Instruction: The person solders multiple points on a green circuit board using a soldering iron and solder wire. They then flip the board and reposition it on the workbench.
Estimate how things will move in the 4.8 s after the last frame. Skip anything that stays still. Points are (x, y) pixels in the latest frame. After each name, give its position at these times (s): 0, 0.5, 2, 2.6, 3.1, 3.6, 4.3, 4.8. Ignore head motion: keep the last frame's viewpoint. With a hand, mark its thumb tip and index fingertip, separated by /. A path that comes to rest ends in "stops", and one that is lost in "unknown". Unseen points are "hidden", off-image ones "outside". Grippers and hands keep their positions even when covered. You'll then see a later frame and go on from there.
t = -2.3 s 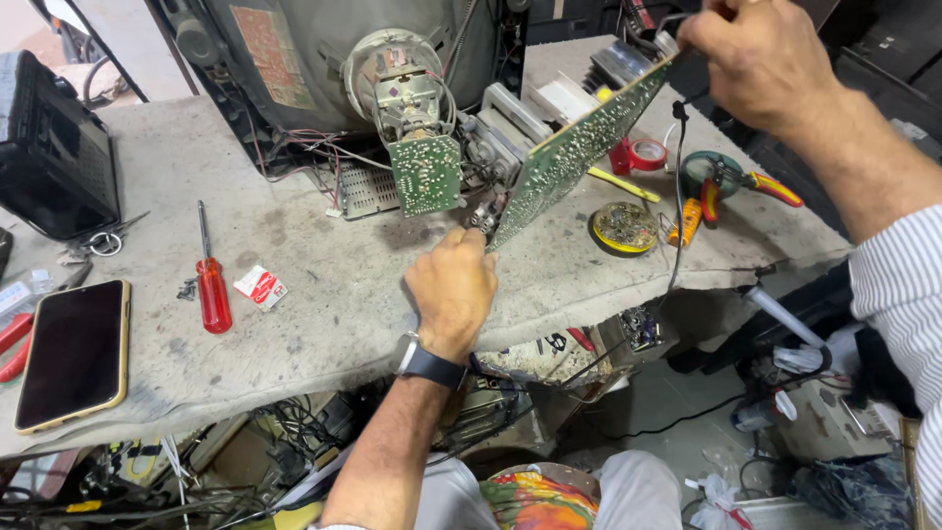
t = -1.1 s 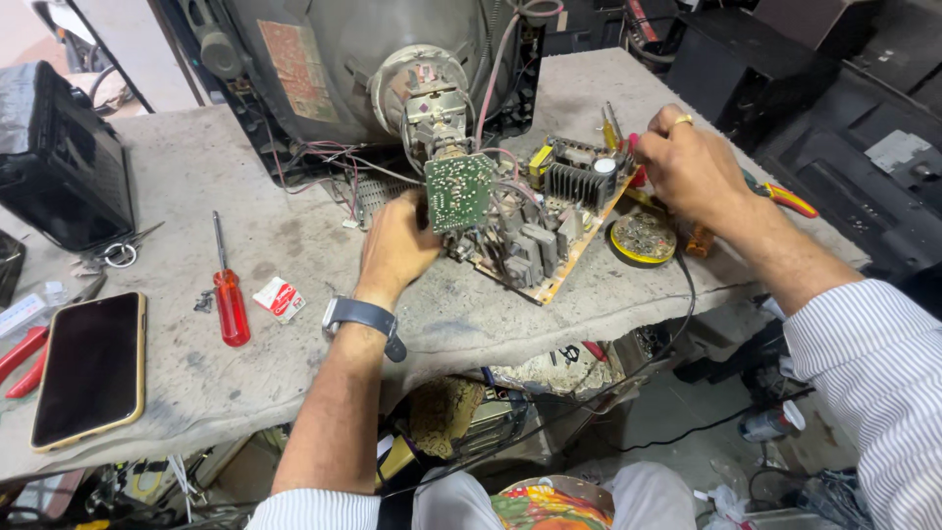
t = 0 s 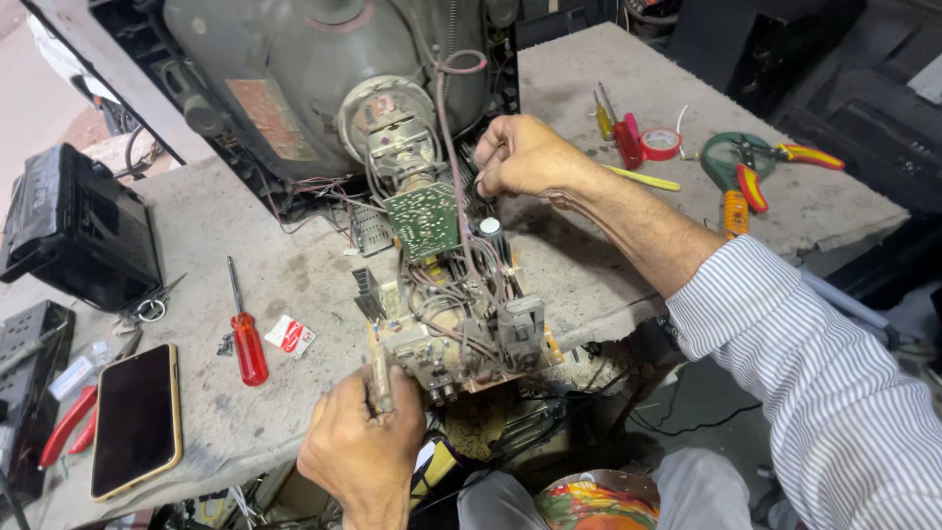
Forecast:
large TV main circuit board: (459, 321) (437, 335) (443, 317) (453, 320) (441, 318) (468, 312) (436, 323) (442, 307)
black power cord: hidden (624, 275) (637, 321) (634, 303) (630, 320) (623, 310) (620, 320) (609, 301)
left hand: (392, 370)/(373, 375) (397, 443)/(360, 349) (415, 400)/(357, 328) (432, 421)/(323, 363) (400, 428)/(244, 380) (437, 419)/(279, 361) (388, 426)/(236, 384) (401, 398)/(247, 346)
right hand: (460, 190)/(464, 163) (486, 204)/(497, 215) (488, 183)/(492, 193) (502, 177)/(505, 174) (472, 174)/(472, 168) (479, 158)/(476, 149) (458, 181)/(461, 159) (473, 180)/(474, 152)

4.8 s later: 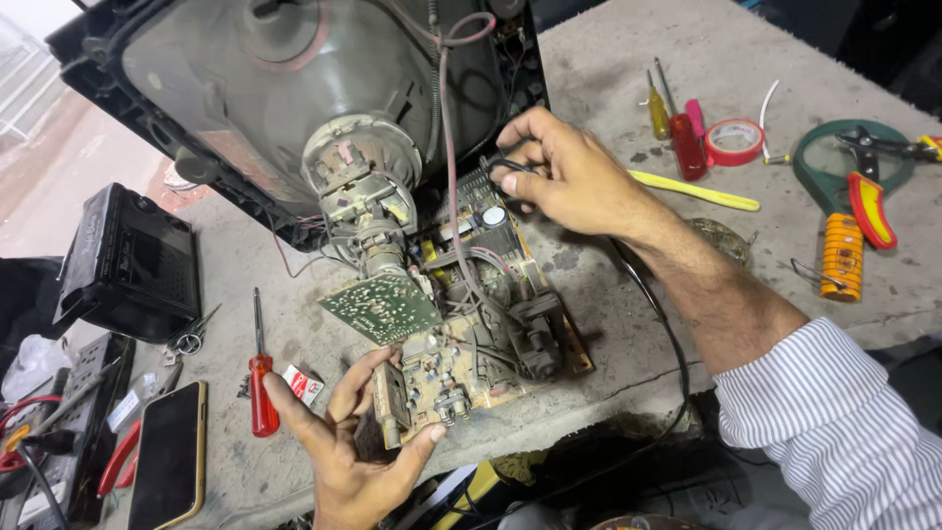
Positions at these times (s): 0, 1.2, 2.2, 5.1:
large TV main circuit board: (471, 333) (486, 265) (502, 253) (464, 273)
black power cord: (670, 334) (621, 300) stops
left hand: (429, 430)/(269, 380) (491, 350)/(399, 279) (516, 318)/(459, 281) outside
right hand: (506, 182)/(507, 149) (604, 177)/(587, 104) (669, 254)/(691, 194) unknown

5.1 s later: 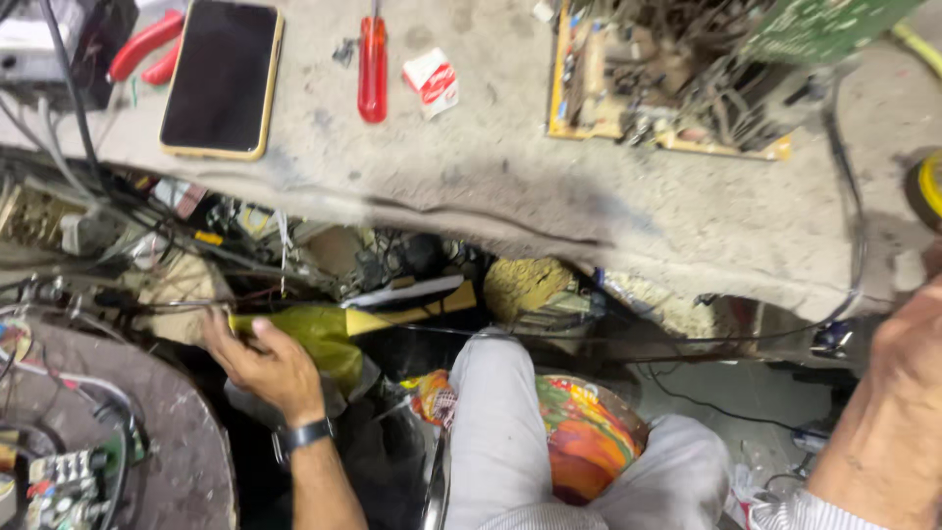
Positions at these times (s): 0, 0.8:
left hand: (254, 314)/(210, 299) (459, 209)/(460, 189)

